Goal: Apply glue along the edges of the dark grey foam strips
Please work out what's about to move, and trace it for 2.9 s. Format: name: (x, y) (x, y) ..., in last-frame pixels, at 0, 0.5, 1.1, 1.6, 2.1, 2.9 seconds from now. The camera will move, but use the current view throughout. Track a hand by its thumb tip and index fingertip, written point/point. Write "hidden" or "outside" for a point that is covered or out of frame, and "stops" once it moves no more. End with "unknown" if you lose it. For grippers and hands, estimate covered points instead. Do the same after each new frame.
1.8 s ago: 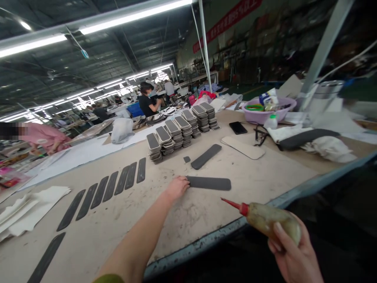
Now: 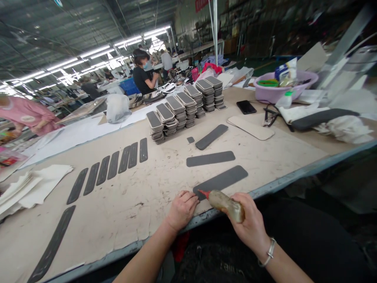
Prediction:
glue bottle with red nozzle: (224, 204) (231, 201) (266, 186) (229, 203) (227, 214) (251, 200)
right hand: (229, 209)/(232, 199) (239, 206)/(237, 196) (266, 189)/(276, 182) (233, 206)/(238, 197) (232, 217)/(234, 207) (252, 204)/(261, 195)

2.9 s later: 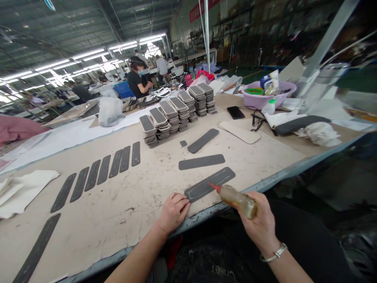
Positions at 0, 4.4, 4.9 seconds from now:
glue bottle with red nozzle: (237, 200) (257, 197) (257, 196)
dark grey foam strip: (209, 184) (46, 249) (46, 249)
left hand: (188, 204)/(192, 202) (126, 205)/(129, 202) (182, 171)/(182, 174)
right hand: (238, 204)/(245, 195) (259, 198)/(267, 189) (261, 200)/(270, 189)

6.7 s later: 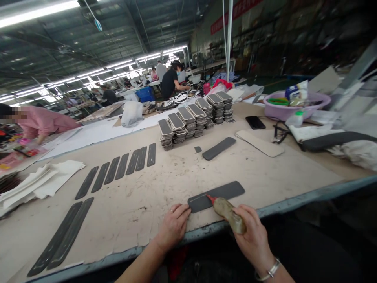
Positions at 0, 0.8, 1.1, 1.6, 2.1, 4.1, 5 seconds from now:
glue bottle with red nozzle: (229, 214) (240, 214) (215, 222) (232, 229) (255, 214) hidden hidden
dark grey foam strip: (216, 196) (217, 197) (216, 196) (216, 197) (217, 195) (206, 192) (84, 226)
left hand: (186, 218)/(193, 211) (187, 220)/(193, 214) (187, 220)/(194, 213) (188, 219)/(194, 213) (188, 219)/(194, 213) (180, 207)/(179, 205) (79, 257)/(84, 254)
right hand: (238, 222)/(234, 211) (240, 219)/(249, 209) (221, 226)/(221, 217) (237, 233)/(240, 222) (253, 221)/(264, 213) unknown

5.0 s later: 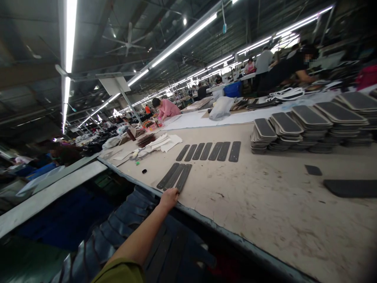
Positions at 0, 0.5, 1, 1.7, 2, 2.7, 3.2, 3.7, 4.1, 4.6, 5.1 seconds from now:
dark grey foam strip: (183, 178) (182, 179) (192, 179) stops
dark grey foam strip: (352, 189) (352, 189) (352, 189) outside outside outside outside (376, 274) (373, 270) (370, 270) (370, 270)
left hand: (177, 194)/(178, 195) (176, 194)/(178, 195) (211, 178)/(210, 177) (348, 191)/(339, 189) (347, 188)/(335, 188) (345, 188)/(337, 189) (296, 243)/(304, 244) (291, 243)/(298, 247) (291, 243)/(299, 248) stops

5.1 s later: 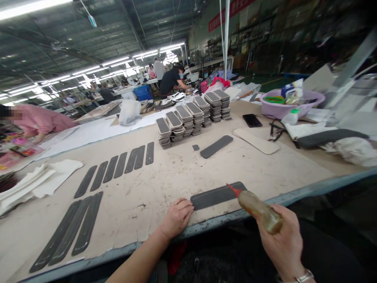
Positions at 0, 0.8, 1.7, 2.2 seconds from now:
glue bottle with red nozzle: (258, 209) (222, 226) (230, 217) (261, 206)
right hand: (255, 214)/(268, 206) (229, 231)/(228, 219) (239, 222)/(240, 211) (260, 210)/(271, 202)

